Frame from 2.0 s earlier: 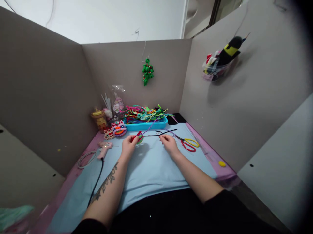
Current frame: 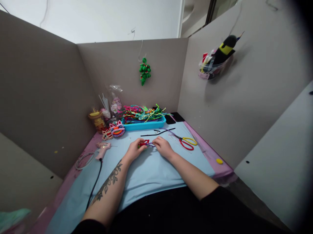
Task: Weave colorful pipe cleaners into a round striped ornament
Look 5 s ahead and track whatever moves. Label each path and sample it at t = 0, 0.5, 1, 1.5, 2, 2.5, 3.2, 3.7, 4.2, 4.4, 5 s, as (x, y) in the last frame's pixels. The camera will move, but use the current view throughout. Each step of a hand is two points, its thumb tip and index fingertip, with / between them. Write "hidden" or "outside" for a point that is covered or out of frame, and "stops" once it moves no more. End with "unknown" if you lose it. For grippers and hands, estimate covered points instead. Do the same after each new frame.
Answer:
round striped pipe cleaner ornament: (144, 144) (146, 144) (147, 145) (147, 149) (147, 144) (148, 145) (150, 147) (146, 143) (141, 140) (139, 139) (146, 145)
purple pipe cleaner: (152, 145) (150, 146) (149, 144) (149, 137) (148, 130) (150, 129) (152, 132) (141, 130) (143, 146) (141, 148) (144, 157)
left hand: (147, 147)/(145, 143) (147, 148)/(146, 145) (148, 148)/(147, 146) (149, 145)/(149, 145) (143, 139)/(141, 136) (147, 143)/(143, 137) (150, 144)/(145, 137) (143, 140)/(140, 137) (138, 137)/(133, 135) (135, 137)/(131, 134) (144, 141)/(141, 136)
right hand: (154, 143)/(151, 144) (152, 144)/(150, 145) (152, 144)/(151, 144) (150, 144)/(149, 145) (154, 139)/(152, 133) (151, 140)/(150, 137) (150, 140)/(151, 139) (147, 146)/(146, 144) (147, 152)/(146, 153) (147, 157)/(145, 158) (149, 143)/(149, 141)

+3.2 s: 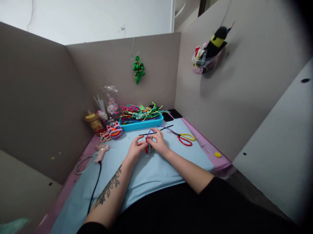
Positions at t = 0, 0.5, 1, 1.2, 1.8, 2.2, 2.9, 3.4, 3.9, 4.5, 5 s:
round striped pipe cleaner ornament: (149, 146) (144, 142) (139, 140) (137, 139) (144, 144) (147, 147) (146, 148) (149, 146) (148, 141) stops
purple pipe cleaner: (150, 131) (139, 129) (141, 146) (139, 148) (143, 156) (148, 155) (156, 154) (151, 145) (151, 150) (153, 151) (154, 152)
left hand: (148, 144)/(143, 137) (141, 140)/(138, 137) (136, 137)/(131, 135) (133, 137)/(129, 135) (142, 140)/(139, 135) (145, 142)/(142, 136) (146, 143)/(143, 137) (147, 144)/(146, 143) stops
right hand: (148, 139)/(149, 138) (145, 145)/(144, 144) (146, 151)/(144, 152) (145, 156)/(143, 157) (147, 142)/(147, 140) (148, 141)/(148, 142) (149, 141)/(147, 142) (151, 138)/(148, 138) stops

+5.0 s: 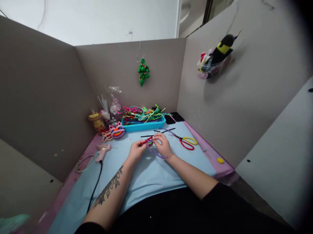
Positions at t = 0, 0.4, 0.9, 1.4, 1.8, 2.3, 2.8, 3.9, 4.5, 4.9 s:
round striped pipe cleaner ornament: (149, 142) (142, 139) (142, 139) (140, 140) (144, 143) (140, 140) (147, 148) (148, 145) (146, 141) (146, 142)
purple pipe cleaner: (156, 154) (154, 153) (149, 145) (145, 149) (145, 148) (148, 145) (151, 152) (157, 139) (159, 139) (161, 141)
left hand: (149, 144)/(148, 143) (145, 144)/(146, 143) (144, 144)/(145, 143) (143, 144)/(144, 143) (145, 147)/(146, 145) (143, 144)/(143, 144) (147, 147)/(147, 148) stops
right hand: (154, 140)/(152, 140) (150, 144)/(150, 144) (151, 146)/(146, 146) (150, 150)/(146, 152) (146, 151)/(145, 149) (154, 146)/(151, 148) (150, 147)/(148, 145) (148, 149)/(146, 144) (150, 147)/(147, 146) (149, 147)/(147, 147)

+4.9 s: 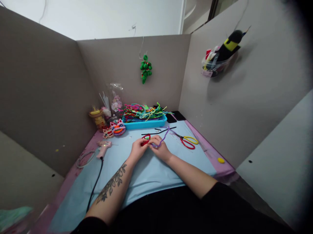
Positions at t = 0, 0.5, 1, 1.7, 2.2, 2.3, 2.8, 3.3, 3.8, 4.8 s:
purple pipe cleaner: (162, 140) (155, 135) (136, 132) (132, 150) (145, 160) (147, 164) (149, 164) (150, 161) stops
left hand: (148, 145)/(149, 142) (148, 141)/(148, 141) (146, 139)/(144, 138) (148, 141)/(148, 136) (150, 141)/(148, 140) (150, 141)/(148, 140) (151, 142)/(149, 139) (150, 141)/(149, 140) (148, 142)/(148, 142) (147, 144)/(150, 144)
right hand: (150, 145)/(148, 145) (149, 147)/(148, 147) (151, 142)/(151, 134) (150, 143)/(149, 141) (148, 143)/(150, 141) (149, 142)/(150, 142) (152, 141)/(152, 144) (152, 141)/(152, 143) (153, 142)/(153, 144) (153, 143)/(150, 143)

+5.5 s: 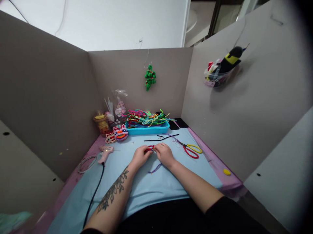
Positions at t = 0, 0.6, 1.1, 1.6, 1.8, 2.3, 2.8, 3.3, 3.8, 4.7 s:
round striped pipe cleaner ornament: (150, 150) (150, 154) (151, 153) (151, 153) (150, 154) (148, 151) (151, 152) (151, 156) stops
purple pipe cleaner: (156, 168) (159, 170) (161, 170) (161, 170) (161, 171) (160, 167) (165, 168) stops
left hand: (152, 152)/(151, 153) (153, 152)/(152, 150) (150, 149)/(148, 153) (150, 149)/(148, 152) (151, 150)/(150, 148) (150, 149)/(147, 147) (151, 150)/(148, 148) stops

